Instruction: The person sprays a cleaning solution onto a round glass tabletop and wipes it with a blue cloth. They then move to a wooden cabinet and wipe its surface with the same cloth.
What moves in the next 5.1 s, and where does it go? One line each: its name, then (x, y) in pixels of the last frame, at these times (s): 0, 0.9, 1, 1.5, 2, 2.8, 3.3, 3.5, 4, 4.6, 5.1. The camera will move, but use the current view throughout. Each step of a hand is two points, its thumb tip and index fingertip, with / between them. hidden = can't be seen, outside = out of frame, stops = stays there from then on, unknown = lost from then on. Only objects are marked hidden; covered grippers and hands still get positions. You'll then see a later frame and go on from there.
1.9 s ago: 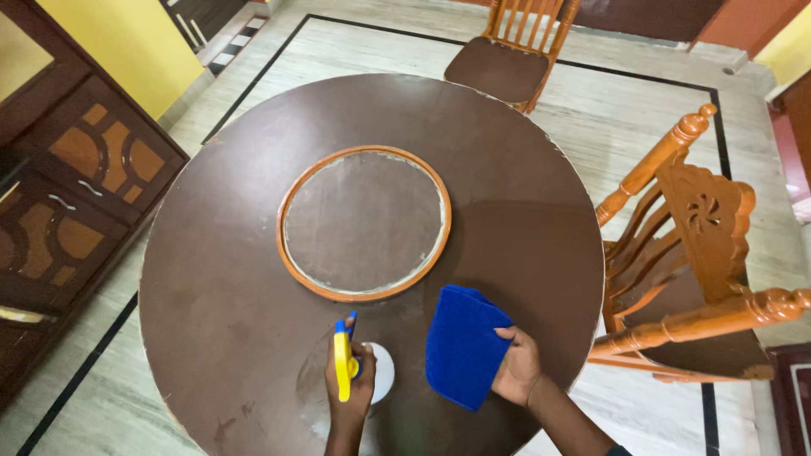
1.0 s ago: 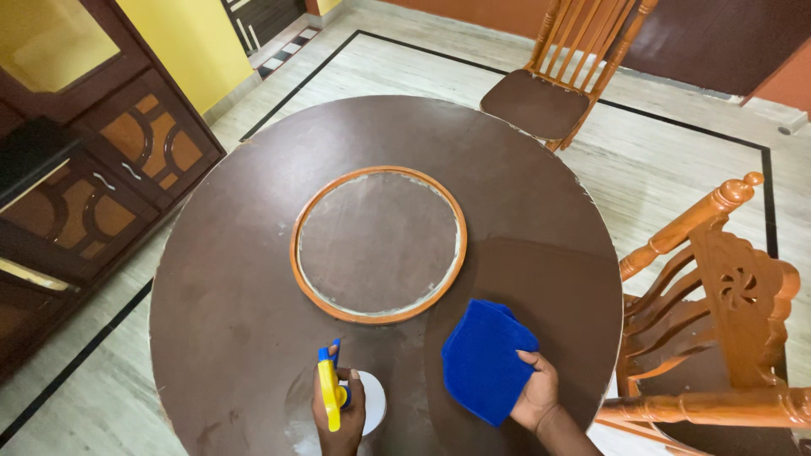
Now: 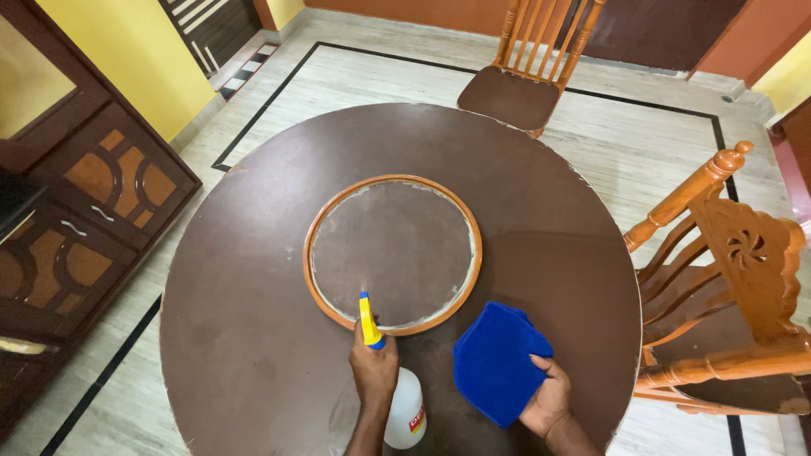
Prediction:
white spray bottle with yellow and blue trigger: (398, 393) (381, 388) (385, 390) (390, 407) (379, 420) (320, 387) (300, 374) (296, 366) (290, 361) (285, 352) (284, 349)
blue cloth: (501, 362) (506, 356) (509, 357) (516, 359) (511, 362) (505, 365) (486, 352) (480, 346) (460, 318) (481, 286) (426, 294)
left hand: (386, 333)/(371, 315) (392, 323)/(386, 306) (400, 324)/(393, 308) (409, 349)/(404, 319) (388, 366)/(379, 333) (318, 344)/(294, 320) (300, 344)/(264, 326) (295, 336)/(261, 318) (290, 332)/(263, 313) (287, 323)/(263, 304) (286, 323)/(263, 303)
right hand: (536, 357)/(508, 346) (542, 351)/(513, 339) (545, 352)/(516, 339) (551, 356)/(524, 342) (545, 359)/(517, 344) (538, 362)/(511, 346) (515, 348)/(493, 333) (503, 343)/(483, 329) (473, 311)/(465, 296) (468, 285)/(470, 282) (396, 310)/(416, 288)

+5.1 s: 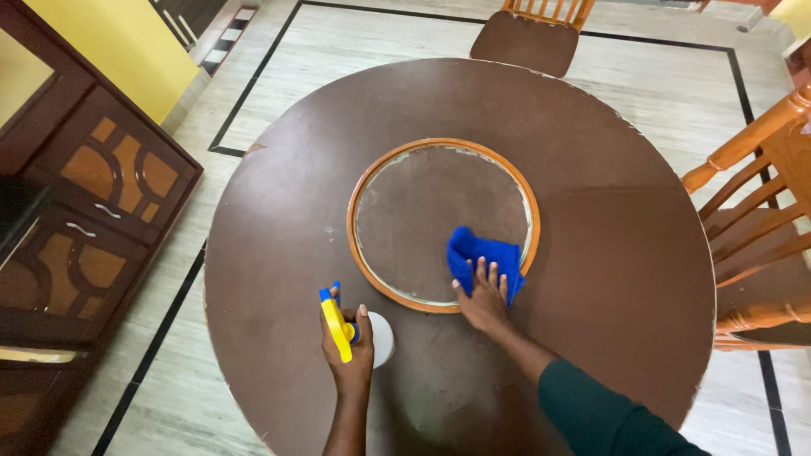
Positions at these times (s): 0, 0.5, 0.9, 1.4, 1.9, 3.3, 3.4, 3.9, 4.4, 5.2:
blue cloth: (484, 263) (439, 285) (457, 286) (461, 288) (473, 288) (506, 243) (505, 240) (507, 249) (500, 255) (499, 235)
left hand: (363, 310)/(336, 291) (361, 306)/(331, 289) (362, 310)/(331, 292) (400, 353)/(331, 369) (448, 340)/(427, 306) (437, 323)/(420, 298) (434, 324)/(415, 299) (467, 324)/(462, 288) (485, 330)/(479, 296) (456, 336)/(450, 299)
right hand: (455, 283)/(471, 258) (444, 330)/(424, 296) (467, 331)/(447, 301) (467, 331)/(450, 301) (476, 325)/(463, 296) (510, 269)/(506, 242) (510, 268)/(507, 239) (506, 288)/(499, 251) (504, 302)/(479, 268) (496, 271)/(479, 241)

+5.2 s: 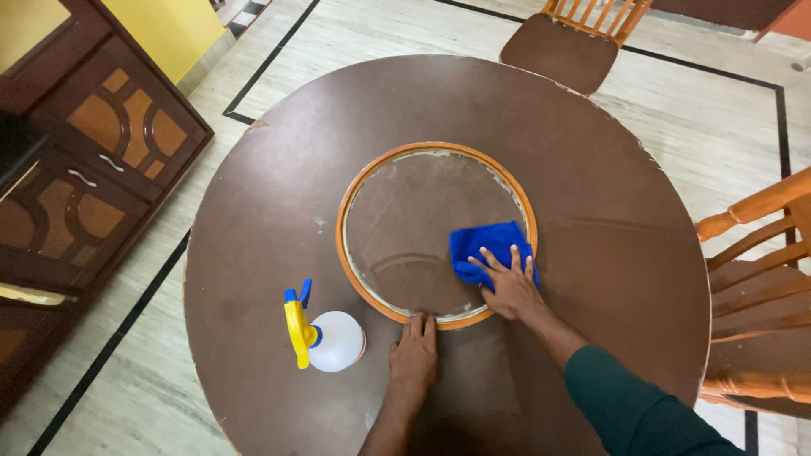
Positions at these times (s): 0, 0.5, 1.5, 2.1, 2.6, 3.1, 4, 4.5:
blue cloth: (492, 255) (469, 265) (500, 247) (485, 254) (466, 284) (474, 282) (504, 252) (461, 254)
left hand: (429, 352)/(429, 313) (424, 353)/(419, 316) (409, 335)/(397, 309) (409, 334)/(397, 307) (459, 351)/(455, 320) (444, 344)/(442, 317) (419, 346)/(414, 315) (450, 350)/(457, 315)
right hand: (482, 291)/(470, 258) (465, 313)/(443, 275) (488, 278)/(488, 245) (473, 290)/(461, 259) (475, 321)/(447, 304) (494, 318)/(462, 303) (495, 289)/(489, 252) (454, 293)/(440, 259)

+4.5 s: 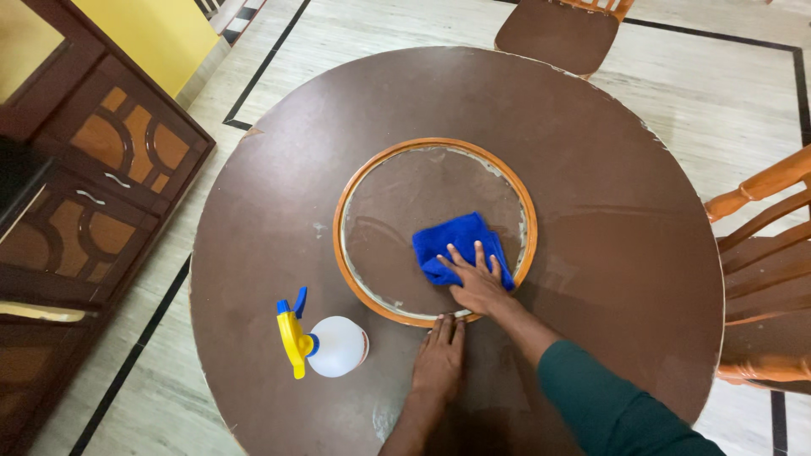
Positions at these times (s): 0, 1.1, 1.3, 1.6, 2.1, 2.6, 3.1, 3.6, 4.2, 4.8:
blue cloth: (460, 251) (512, 234) (504, 238) (481, 258) (459, 280) (476, 280) (510, 253) (475, 275) (471, 281) (510, 246)
left hand: (454, 349)/(458, 314) (430, 356)/(430, 318) (431, 352)/(429, 317) (415, 337)/(402, 312) (443, 351)/(437, 319) (435, 350)/(430, 317) (436, 349)/(430, 315) (417, 341)/(402, 311) (441, 353)/(435, 317) (435, 348)/(429, 315)
right hand: (454, 291)/(439, 257) (515, 269)/(514, 235) (502, 276)/(501, 239) (477, 301)/(463, 262) (474, 325)/(441, 297) (499, 319)/(470, 297) (515, 291)/(510, 257) (472, 319)/(456, 280) (483, 323)/(456, 289) (513, 284)/(511, 248)

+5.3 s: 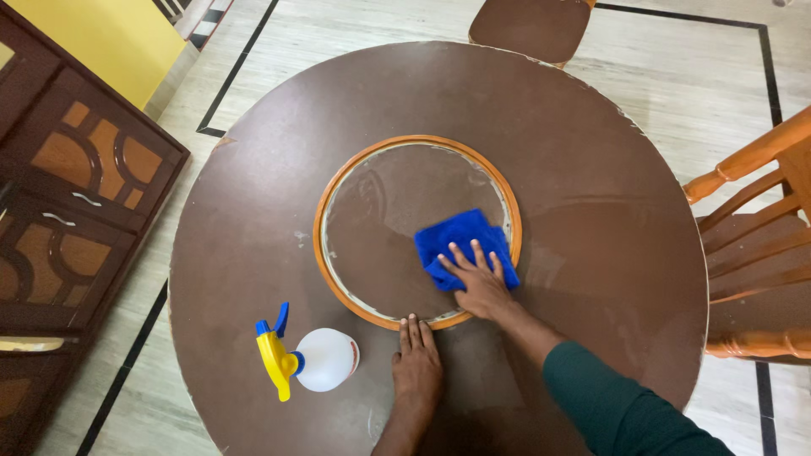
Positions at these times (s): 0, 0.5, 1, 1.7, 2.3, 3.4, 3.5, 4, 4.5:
blue cloth: (465, 251) (457, 274) (490, 247) (468, 261) (464, 269) (457, 283) (464, 279) (480, 267) (452, 289)
left hand: (427, 354)/(418, 323) (462, 348)/(456, 319) (439, 352)/(435, 314) (414, 352)/(407, 318) (412, 353)/(405, 318) (443, 353)/(439, 322) (440, 355)/(437, 320) (400, 341)/(398, 319) (436, 361)/(431, 325)
right hand: (460, 295)/(440, 257) (483, 313)/(445, 290) (514, 283)/(483, 255) (465, 308)/(450, 263) (483, 305)/(451, 277) (481, 327)/(450, 294) (486, 319)/(456, 289) (498, 304)/(476, 269) (469, 338)/(437, 302)

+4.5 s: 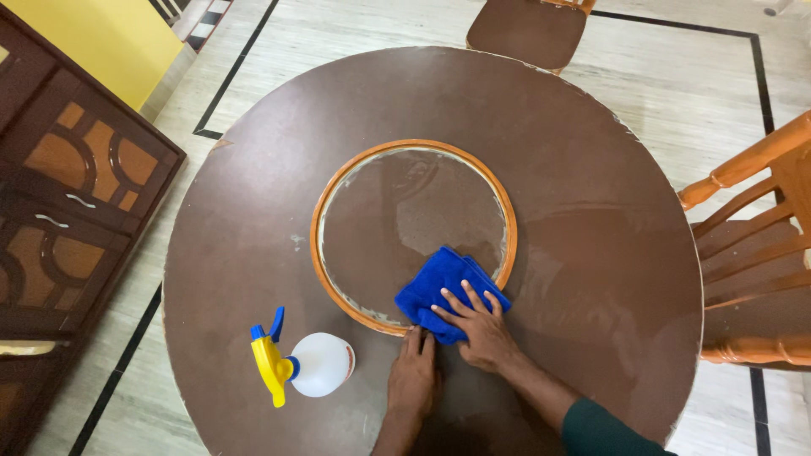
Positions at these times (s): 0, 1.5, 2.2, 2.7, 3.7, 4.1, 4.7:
blue cloth: (450, 294) (446, 285) (473, 267) (438, 293) (471, 280) (450, 298) (489, 260)
left hand: (433, 367)/(428, 330) (433, 370)/(426, 324) (414, 343)/(407, 319) (430, 369)/(427, 329) (398, 352)/(390, 320) (428, 358)/(421, 325) (393, 350)/(391, 322)
right hand: (466, 343)/(435, 307) (474, 317)/(443, 293) (469, 309)/(463, 268) (459, 334)/(428, 305) (482, 326)/(466, 282) (471, 345)/(438, 312) (511, 293)/(494, 256)

